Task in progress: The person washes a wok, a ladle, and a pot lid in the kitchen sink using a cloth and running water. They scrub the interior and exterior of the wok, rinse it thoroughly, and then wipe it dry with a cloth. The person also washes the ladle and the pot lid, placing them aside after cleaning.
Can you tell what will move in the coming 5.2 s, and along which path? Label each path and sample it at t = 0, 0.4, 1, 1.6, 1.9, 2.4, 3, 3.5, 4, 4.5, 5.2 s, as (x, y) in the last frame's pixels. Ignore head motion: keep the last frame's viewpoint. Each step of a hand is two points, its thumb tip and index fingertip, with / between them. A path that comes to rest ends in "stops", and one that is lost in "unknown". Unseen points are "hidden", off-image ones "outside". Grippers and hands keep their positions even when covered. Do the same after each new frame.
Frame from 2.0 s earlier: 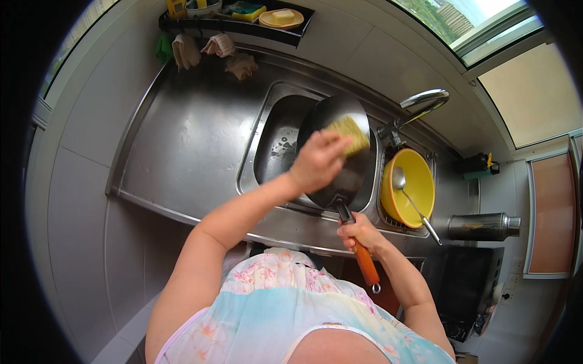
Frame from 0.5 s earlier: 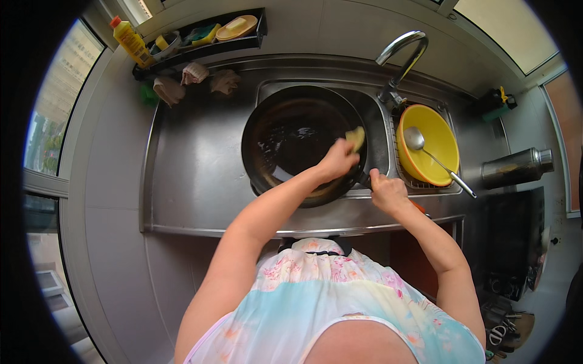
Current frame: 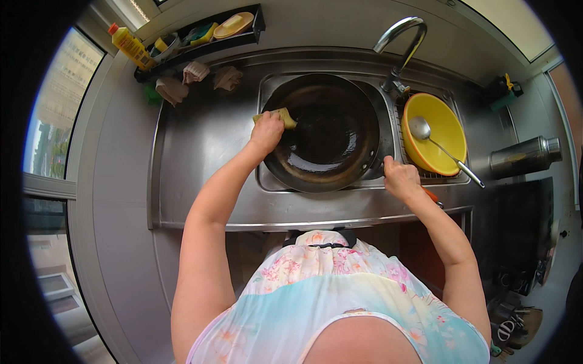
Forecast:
black wok with wooden handle: (321, 133) (335, 132) (350, 120) (342, 129) (342, 128) (349, 122) (339, 120) (346, 113) (358, 134) (336, 136) (351, 123)
yellow and green sponge: (277, 119) (317, 109) (415, 119) (420, 150) stops
left hand: (276, 128)/(277, 127) (322, 98)/(324, 98) (433, 109)/(433, 112) (334, 114)/(332, 96) (392, 110)/(387, 86) (426, 107)/(413, 85) (358, 97)/(359, 93) (347, 88)/(349, 92) (322, 119)/(318, 111) (285, 137)/(285, 140) (300, 132)/(294, 126)
right hand: (392, 173)/(392, 166) (389, 179)/(391, 172) (399, 174)/(401, 163) (405, 166)/(404, 157) (406, 173)/(407, 161) (404, 171)/(408, 161) (392, 173)/(394, 159) (404, 163)/(406, 152) (424, 164)/(423, 149) (413, 169)/(408, 151) (425, 130)/(417, 112)

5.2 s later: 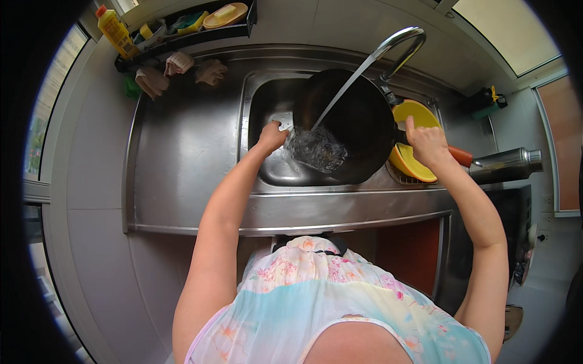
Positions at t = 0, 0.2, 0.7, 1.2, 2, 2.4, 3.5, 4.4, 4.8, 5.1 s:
black wok with wooden handle: (344, 127) (353, 130) (359, 123) (326, 138) (270, 104) (270, 81) (307, 42) (292, 67) (297, 108) (316, 127)
left hand: (286, 132)/(279, 125) (288, 132)/(282, 126) (306, 135)/(295, 145) (267, 149)/(271, 148) (202, 129)/(206, 116) (199, 94)/(197, 76) (267, 1)/outside (217, 43)/(214, 32) (215, 117)/(217, 101) (249, 139)/(252, 128)
right hand: (420, 141)/(414, 122) (423, 133)/(414, 107) (441, 129)/(442, 124) (413, 160)/(402, 134) (354, 132)/(350, 120) (335, 133)/(335, 125) (334, 133)/(339, 127) (339, 113)/(335, 123) (367, 162)/(372, 165) (394, 173)/(394, 171)

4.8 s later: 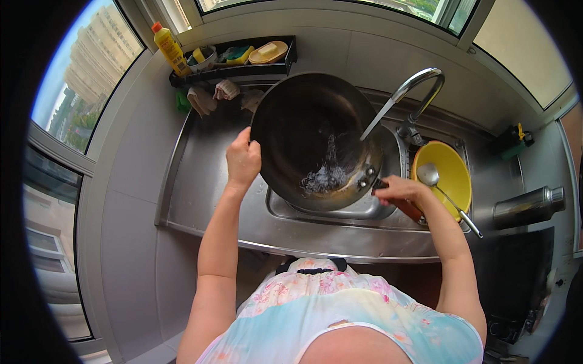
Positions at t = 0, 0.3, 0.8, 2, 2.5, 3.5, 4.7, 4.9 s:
black wok with wooden handle: (316, 142) (334, 160) (353, 165) (360, 162) (328, 175) (311, 180) stops
chrome faucet lever: (415, 137) (415, 137) (415, 137) (418, 125) (408, 136) stops
left hand: (252, 141)/(255, 129) (279, 163)/(283, 154) (356, 140)/(356, 140) (430, 130)/(426, 117) (312, 154)/(309, 150) (207, 96)/(205, 95) (210, 93)/(211, 95) (211, 95)/(209, 91)
right hand: (374, 193)/(381, 196) (400, 205)/(401, 204) (399, 211)/(401, 205) (401, 208)/(402, 205) (388, 206)/(388, 202) (369, 221)/(372, 201) (371, 224)/(375, 200) (373, 224)/(377, 200)

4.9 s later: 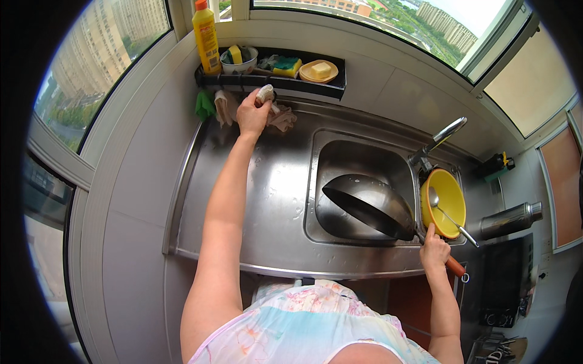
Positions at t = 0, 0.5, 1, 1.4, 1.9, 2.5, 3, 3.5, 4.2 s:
black wok with wooden handle: (369, 207) (366, 208) (369, 207) (366, 210) (366, 209) (366, 210) (365, 208) (382, 188) (409, 188)
pink and white dishcloth: (265, 96) (262, 101) (263, 100) (258, 105) (258, 118) (260, 122) (262, 115) (312, 133) (404, 200)
left hand: (270, 98)/(264, 93) (261, 94)/(260, 98) (264, 96)/(254, 91) (262, 98)/(259, 92) (264, 94)/(258, 95) (261, 98)/(257, 100) (258, 94)/(257, 96) (315, 119)/(308, 111) (411, 184)/(407, 175)
right hand: (428, 244)/(434, 224) (427, 244)/(431, 225) (428, 244)/(433, 224) (427, 243)/(431, 223) (427, 243)/(432, 223) (427, 243)/(431, 224) (426, 242)/(430, 223) (436, 226)/(435, 217) (427, 239)/(430, 240)

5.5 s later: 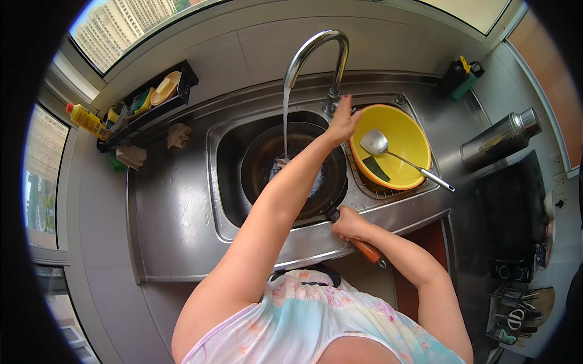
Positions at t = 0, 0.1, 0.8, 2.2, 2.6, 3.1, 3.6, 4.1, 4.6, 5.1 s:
black wok with wooden handle: (293, 173) (291, 175) (293, 170) (291, 170) (293, 171) (292, 172) (294, 170) (291, 173) (282, 175) (275, 176)
pink and white dishcloth: (281, 165) (281, 165) (297, 169) (290, 154) (281, 153) (291, 177) (280, 148) (321, 191) (266, 158) (303, 195)
left hand: (359, 113)/(350, 96) (358, 115)/(349, 99) (305, 168)/(297, 165) (286, 152)/(286, 145) (270, 139)/(271, 139) (298, 172)/(299, 160) (283, 152)/(277, 143) (322, 201)/(324, 194) (266, 159)/(262, 151) (305, 197)/(309, 186)
right hand: (335, 227)/(341, 226) (334, 228)/(339, 225) (334, 226)/(338, 217) (331, 226)/(333, 217) (333, 226)/(336, 218) (333, 226)/(336, 219) (334, 223)/(337, 217) (332, 222)/(335, 216) (328, 219)/(331, 214) (328, 214)/(329, 206)

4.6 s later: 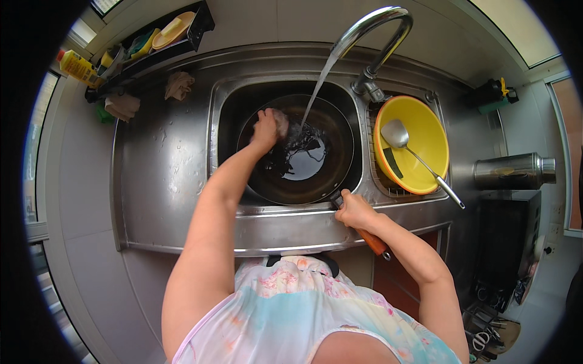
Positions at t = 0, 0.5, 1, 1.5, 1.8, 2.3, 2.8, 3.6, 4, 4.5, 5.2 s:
black wok with wooden handle: (296, 149) (287, 148) (294, 151) (298, 148) (296, 142) (273, 158) (290, 158) (293, 150) (300, 150) (291, 149) (294, 152)
pink and white dishcloth: (277, 124) (324, 177) (248, 143) (245, 157) (247, 154) (272, 143) (298, 161) (341, 163) (265, 140) (345, 131) (260, 121)
left hand: (275, 124)/(271, 114) (316, 178)/(322, 165) (249, 144)/(247, 142) (248, 140)/(249, 150) (250, 144)/(250, 146) (274, 137)/(276, 138) (296, 173)/(304, 151) (341, 171)/(338, 152) (266, 148)/(269, 138) (343, 138)/(348, 121) (262, 131)/(264, 118)
right hand: (342, 210)/(345, 204) (343, 204)/(345, 195) (367, 185)/(367, 174) (368, 165)/(366, 153) (360, 162)/(359, 152) (322, 218)/(325, 211) (330, 226)/(334, 219) (339, 214)/(345, 209) stops

